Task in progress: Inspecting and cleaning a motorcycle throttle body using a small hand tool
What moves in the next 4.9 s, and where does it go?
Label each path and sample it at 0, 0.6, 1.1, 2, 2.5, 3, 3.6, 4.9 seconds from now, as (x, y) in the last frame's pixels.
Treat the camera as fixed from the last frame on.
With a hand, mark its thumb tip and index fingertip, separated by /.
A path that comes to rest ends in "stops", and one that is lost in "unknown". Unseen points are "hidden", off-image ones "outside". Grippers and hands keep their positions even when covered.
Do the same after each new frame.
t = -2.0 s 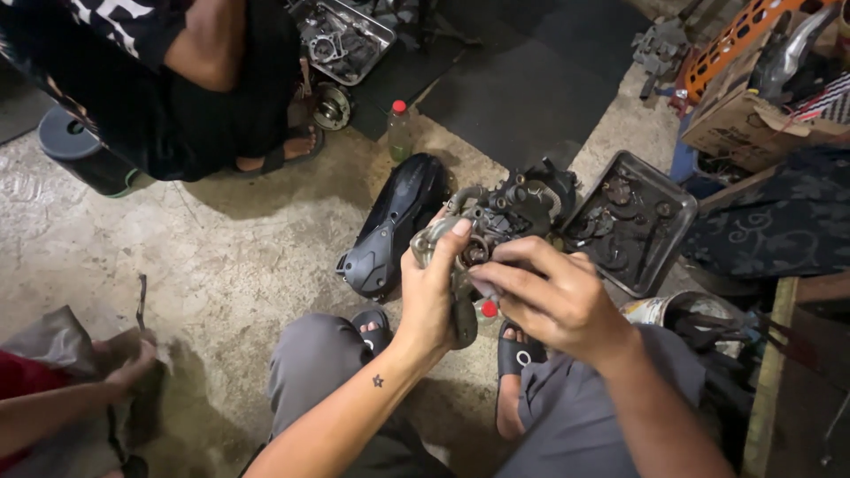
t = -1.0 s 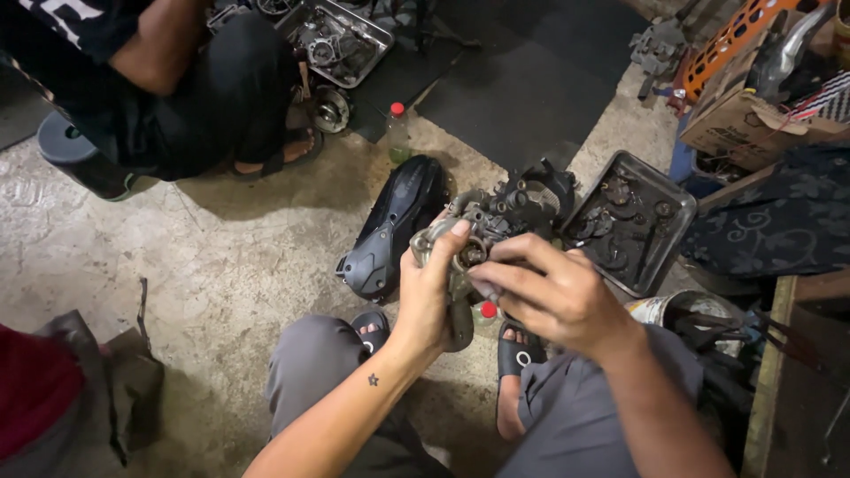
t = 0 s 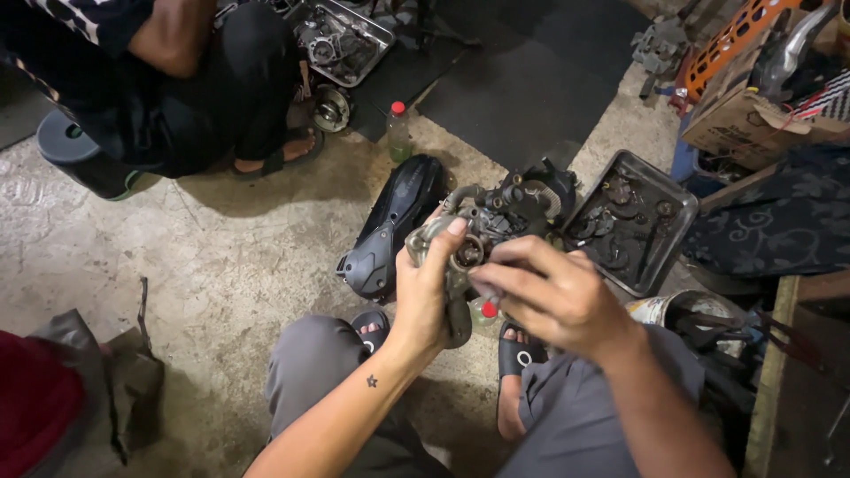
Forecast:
small folded piece of sandpaper: (486, 288) (489, 287) (490, 287) (504, 284) (494, 288) (496, 288) (482, 292) (477, 292)
left hand: (463, 231)/(463, 214) (457, 214)/(465, 204) (464, 224)/(472, 214) (471, 217)/(478, 214) (476, 221)/(478, 225) (465, 225)/(472, 215) (461, 223)/(455, 193) (463, 235)/(451, 206)
right hand: (491, 295)/(478, 276) (494, 292)/(479, 275) (506, 278)/(479, 271) (524, 272)/(490, 265) (514, 277)/(484, 273) (511, 274)/(483, 272) (499, 273)/(470, 279) (483, 279)/(466, 278)

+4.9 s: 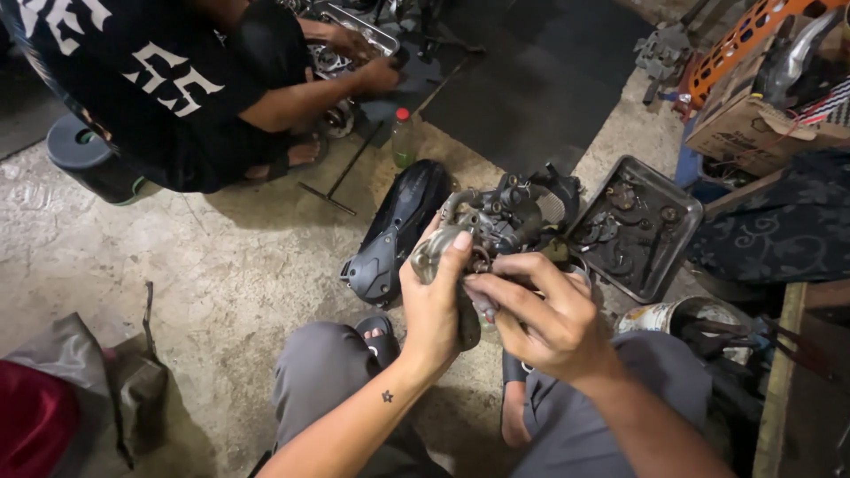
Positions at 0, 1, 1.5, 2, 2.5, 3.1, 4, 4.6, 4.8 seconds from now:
small folded piece of sandpaper: (482, 300) (481, 300) (498, 296) (496, 297) (506, 292) (507, 290) (483, 300) stops
left hand: (469, 242)/(456, 213) (466, 237)/(460, 210) (473, 234)/(480, 220) (463, 233)/(463, 214) (473, 232)/(476, 219) (476, 226)/(476, 206) (474, 233)/(468, 206) (468, 240)/(456, 210) (468, 232)/(458, 201)
right hand: (488, 287)/(471, 286) (503, 285)/(479, 287) (516, 290)/(490, 282) (513, 284)/(487, 278) (522, 276)/(493, 275) (516, 274)/(489, 273) (499, 282)/(472, 287) (502, 284)/(473, 286) (507, 285)/(475, 285)

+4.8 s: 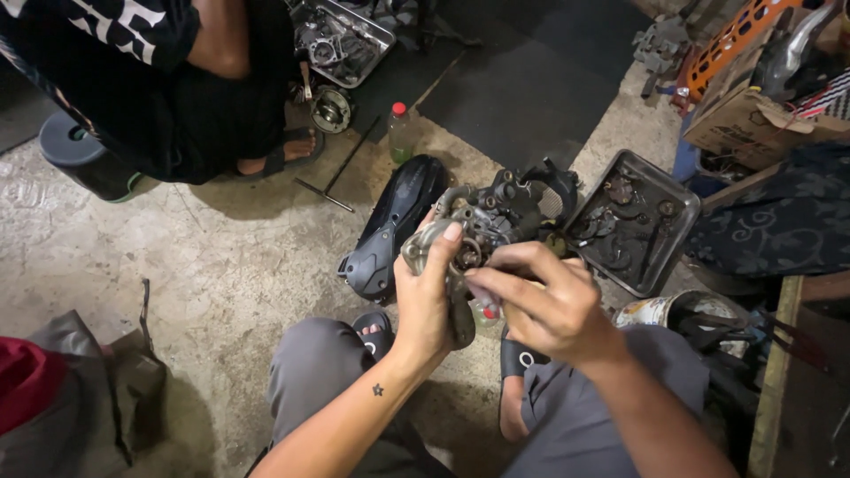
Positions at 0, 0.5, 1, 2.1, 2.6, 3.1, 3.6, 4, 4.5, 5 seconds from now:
small folded piece of sandpaper: (482, 292) (476, 292) (502, 289) (487, 290) (502, 284) (489, 286) (550, 251) (526, 314) (528, 318) (523, 295)
left hand: (464, 225)/(454, 194) (462, 231)/(456, 206) (463, 220)/(470, 199) (471, 227)/(476, 219) (472, 227)/(477, 220) (464, 230)/(467, 218) (443, 214)/(468, 201) (437, 213)/(451, 184) stops
right hand: (504, 278)/(472, 278) (494, 281)/(470, 275) (521, 268)/(493, 276) (510, 278)/(478, 272) (509, 270)/(490, 266) (505, 274)/(483, 272) (538, 238)/(536, 236) (507, 298)/(487, 262) (510, 309)/(486, 270) (506, 288)/(508, 279)

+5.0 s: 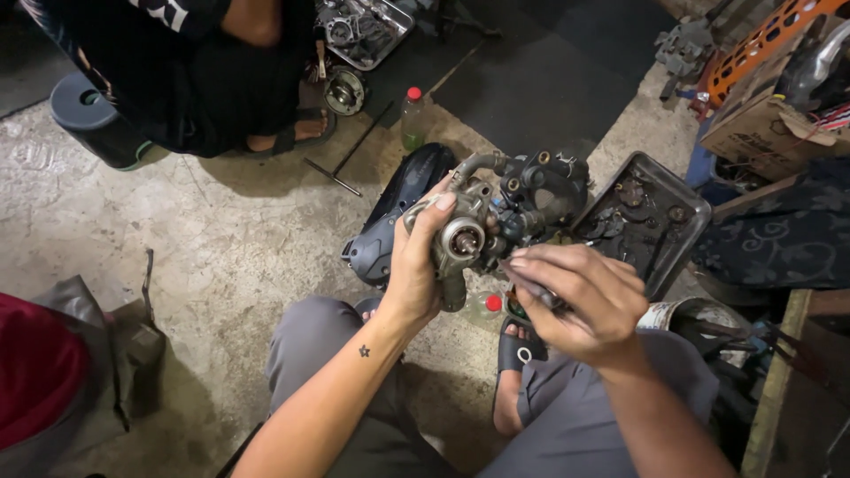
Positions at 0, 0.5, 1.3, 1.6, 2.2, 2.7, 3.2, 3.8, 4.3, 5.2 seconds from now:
metal throttle body assembly with hoses: (469, 236) (495, 240) (658, 282) (656, 288) (573, 265) (478, 258) (469, 249) (483, 258) stops
small folded piece of sandpaper: (531, 285) (518, 325) (668, 393) (672, 399) (685, 322) (538, 278) (527, 278) (519, 271) stops
left hand: (451, 200)/(466, 166) (489, 213)/(491, 173) (681, 288)/(655, 227) (652, 268)/(642, 224) (556, 229)/(574, 228) (467, 226)/(491, 202) (461, 212)/(491, 223) (494, 226)/(500, 232) (503, 229)/(504, 236) (499, 224)/(494, 239)
right hand: (514, 277)/(517, 268) (493, 314)/(500, 304) (647, 383)/(647, 378) (656, 383)/(653, 376) (655, 291)/(663, 290) (516, 283)/(522, 265) (505, 272)/(505, 260) (514, 269)/(506, 265) (519, 267)/(505, 272) (532, 278)/(505, 276)

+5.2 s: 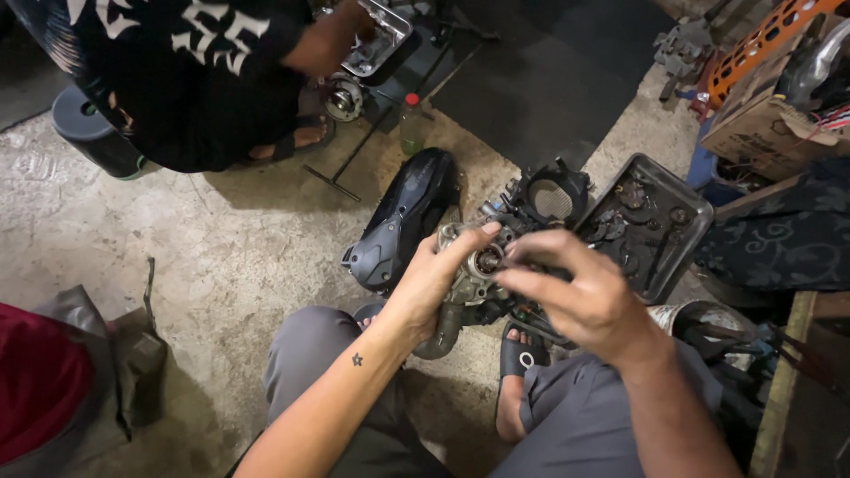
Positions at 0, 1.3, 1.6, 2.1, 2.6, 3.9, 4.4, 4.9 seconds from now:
small folded piece of sandpaper: (522, 266) (518, 248) stops
left hand: (498, 223)/(493, 239) (481, 213)/(482, 200) (486, 212)/(483, 194) (483, 213)/(481, 196) (477, 215)/(476, 197) (482, 215)/(480, 201) stops
right hand: (532, 279)/(505, 277) (505, 253)/(513, 232) (511, 253)/(519, 235) (511, 251)/(520, 235) (508, 252)/(519, 238) (508, 253)/(518, 240) (511, 248)/(519, 233) (503, 252)/(514, 240)

